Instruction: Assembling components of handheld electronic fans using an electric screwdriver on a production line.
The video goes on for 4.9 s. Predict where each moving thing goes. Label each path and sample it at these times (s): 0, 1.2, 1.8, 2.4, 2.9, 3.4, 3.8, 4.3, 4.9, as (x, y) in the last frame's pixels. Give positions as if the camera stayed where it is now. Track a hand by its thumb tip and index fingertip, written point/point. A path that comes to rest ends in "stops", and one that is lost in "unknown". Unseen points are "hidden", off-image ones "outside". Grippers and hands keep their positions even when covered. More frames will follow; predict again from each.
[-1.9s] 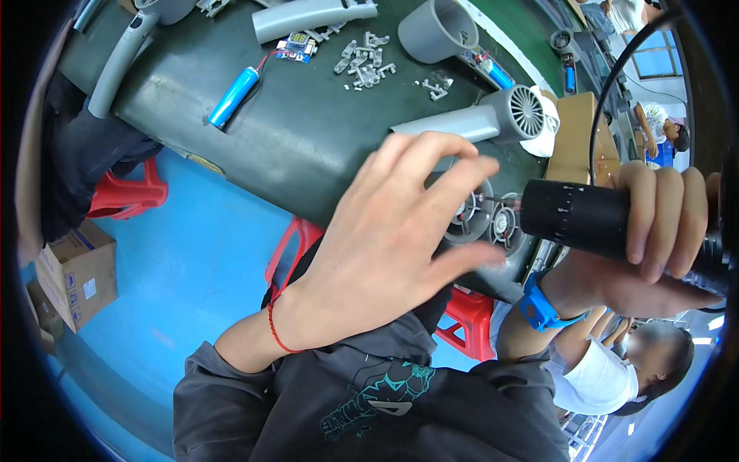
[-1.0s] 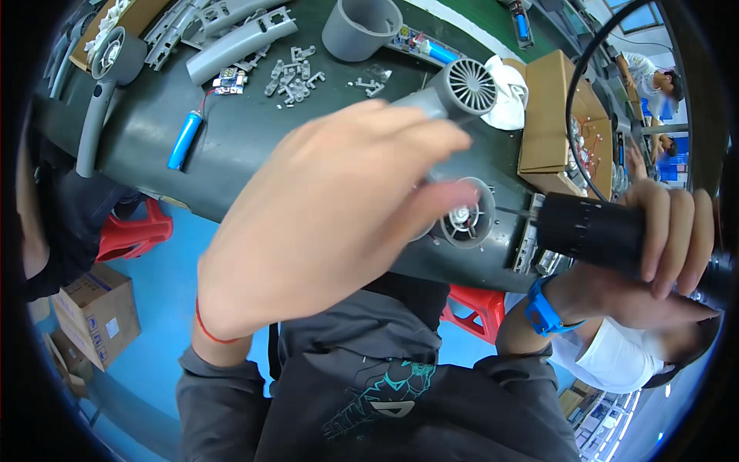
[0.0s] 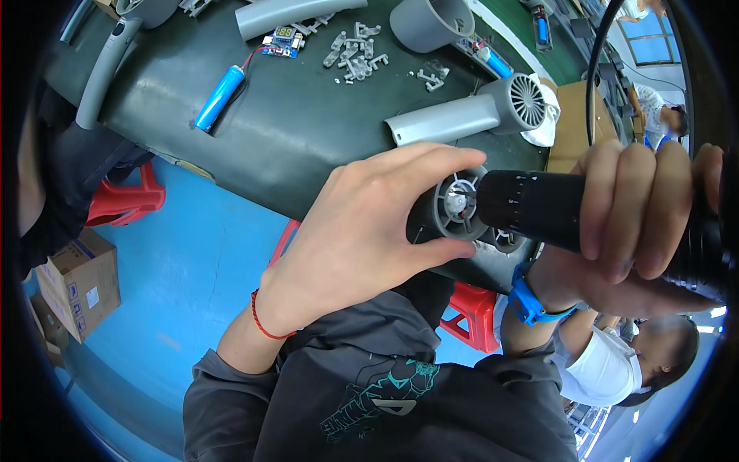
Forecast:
black electric screwdriver: (600, 219) (625, 216) (633, 261) (604, 284) (597, 326) (550, 321) (513, 324) (639, 226) (610, 182)
small wired motor: (455, 202) hidden hidden (430, 191) stops
left hand: (450, 247)/(477, 159) (446, 241)/(466, 174) (453, 221)/(484, 192) (395, 325)/(398, 311) (369, 312)/(379, 304) (486, 271)/(510, 244) (481, 293)/(512, 264) (484, 300)/(514, 288) (432, 248)/(460, 144)

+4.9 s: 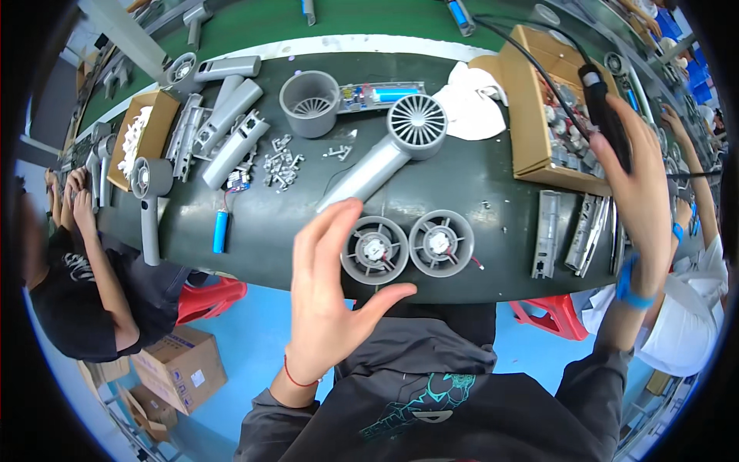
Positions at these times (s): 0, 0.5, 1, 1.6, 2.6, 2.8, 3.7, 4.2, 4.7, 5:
gray cylindrical motor housing: (374, 249) (346, 257) (368, 287) (361, 347) (298, 250) stops
gray cylindrical motor housing: (441, 243) (441, 243) (441, 243) (441, 243) (443, 248) (433, 265) (415, 359) (394, 260) (413, 274) (454, 278)
small wired motor: (439, 243) (439, 243) (439, 243) (439, 243) (425, 244) hidden hidden (392, 260) (410, 273) (447, 278)
small wired motor: (374, 249) (335, 256) hidden hidden (298, 250) stops
left hand: (403, 285)/(359, 205) (377, 287)/(316, 204) (359, 323)/(351, 228) (351, 367)/(344, 284) (450, 268)/(433, 195) (398, 251)/(415, 214) (326, 372)/(344, 302) (420, 271)/(394, 219) (439, 294)/(400, 228) (466, 316)/(438, 235)
right hand: (598, 148)/(610, 100) (438, 286)/(439, 212) (400, 321)/(404, 287) (385, 361)/(400, 334) (494, 243)/(497, 210) (442, 299)/(459, 265) (449, 376)/(469, 353) (503, 193)/(503, 165) (471, 299)/(466, 249) (468, 310)/(478, 279)

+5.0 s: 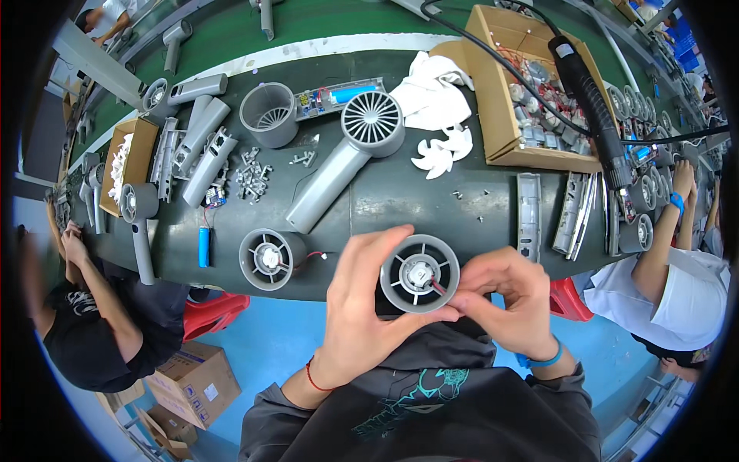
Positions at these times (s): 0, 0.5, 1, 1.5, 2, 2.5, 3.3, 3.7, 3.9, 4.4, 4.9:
gray cylindrical motor housing: (418, 275) (422, 264) (430, 273) (436, 268) (437, 268) (427, 262) (404, 234) stops
small wired motor: (419, 274) (421, 263) (427, 272) (437, 267) (434, 264) (419, 265) (408, 300) (212, 242) (234, 238) (222, 232) (222, 232)
left hand: (447, 310)/(404, 232) (429, 288)/(406, 226) (420, 291)/(419, 236) (426, 288)/(423, 232) (438, 278)/(423, 228) (434, 276)/(420, 230) (420, 304)/(412, 279) (226, 246)/(222, 235) (243, 240)/(229, 222) (318, 278)/(273, 225) (319, 283)/(295, 256)
right hand: (448, 304)/(454, 272) (446, 293)/(443, 262) (465, 288)/(466, 272) (469, 273)/(467, 260) (473, 268)/(459, 253) (462, 255)/(444, 239) (434, 299)/(431, 274) (383, 293)/(354, 271) (331, 277)/(303, 245) (328, 273)/(293, 244) (325, 268)/(298, 241)

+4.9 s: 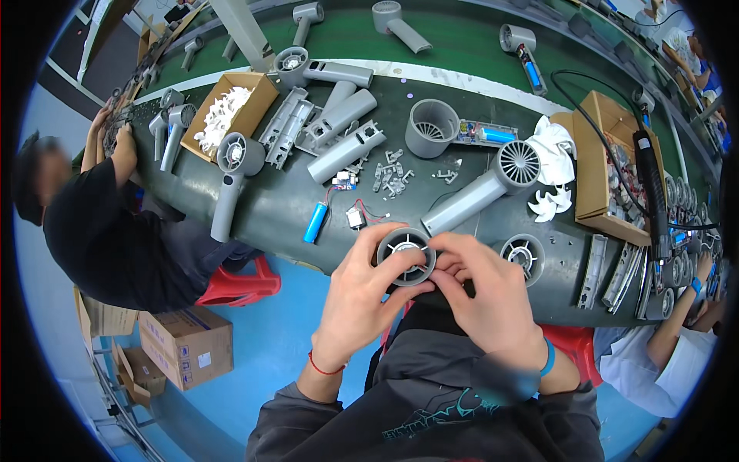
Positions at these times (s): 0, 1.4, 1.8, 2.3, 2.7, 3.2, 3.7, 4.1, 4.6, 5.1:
gray cylindrical motor housing: (405, 258) (415, 262) (417, 269) (426, 269) (425, 270) (430, 272) (430, 266) (435, 282) (429, 278) (424, 273)
small wired motor: (405, 251) (412, 262) (412, 267) (359, 192) (370, 200) (340, 203) (336, 201) (350, 212) (368, 225) hidden
left hand: (425, 287)/(420, 257) (407, 267)/(408, 248) (445, 294)/(428, 235) (455, 289)/(436, 237) (453, 287)/(438, 243) (456, 291)/(445, 241) (455, 283)/(442, 239) (459, 305)/(458, 261) (436, 288)/(438, 249) (433, 275)/(437, 241)
right hand: (442, 274)/(435, 244) (432, 276)/(439, 269) (425, 271)/(439, 268) (379, 188)/(376, 184) (383, 210)/(371, 196) (372, 192)/(365, 189) (378, 213)/(362, 199) (400, 251)/(397, 231) (389, 219)/(380, 211) unknown

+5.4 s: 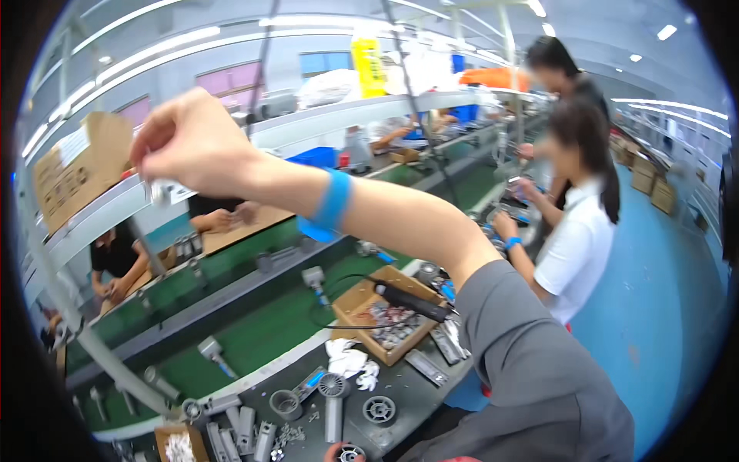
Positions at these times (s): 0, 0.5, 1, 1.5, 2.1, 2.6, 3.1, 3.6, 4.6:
gray cylindrical motor housing: (349, 454) hidden hidden hidden hidden hidden hidden hidden (363, 445)
small wired motor: (157, 194) (578, 144) (611, 146) (632, 147) (633, 167) (611, 237) hidden hidden hidden
small wired motor: (171, 192) (582, 149) (615, 151) (637, 154) (639, 162) (616, 225) hidden hidden hidden
left hand: (361, 456)/(339, 445) (357, 457)/(360, 458) outside (344, 451)/(331, 449) (349, 449)/(330, 449) (361, 458)/outside (361, 460)/(338, 461) (356, 456)/(319, 445) (383, 443)/(351, 430)
right hand: (151, 169)/(144, 161) (602, 135)/(597, 126) (643, 110)/(642, 104) (642, 122)/(641, 116) (641, 141)/(639, 133) (633, 200)/(629, 190) (643, 221)/(641, 216) (577, 306)/(575, 280) (393, 426)/(369, 399)

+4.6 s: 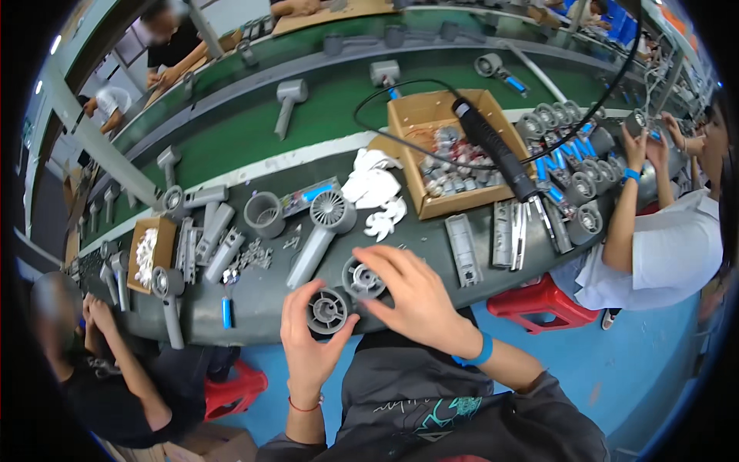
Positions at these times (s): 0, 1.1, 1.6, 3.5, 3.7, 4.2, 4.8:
gray cylindrical motor housing: (327, 312) (337, 289) stops
gray cylindrical motor housing: (364, 277) (393, 294) stops
small wired motor: hidden hidden (443, 106) (496, 258) (474, 275) (398, 289) (398, 294)
small wired motor: hidden hidden (452, 116) hidden (401, 150) (340, 339) (395, 334)
left hand: (350, 321)/(319, 287) (413, 300)/(402, 272) (416, 306)/(401, 266) (417, 69)/(411, 74) (375, 97)/(368, 115) (332, 331)/(331, 334) (398, 341)/(392, 340)
right hand: (373, 307)/(362, 257) (435, 128)/(434, 122) (452, 80)/(456, 87) (519, 235)/(505, 230) (497, 256)/(488, 250) (420, 281)/(423, 274) (417, 298)/(424, 293)

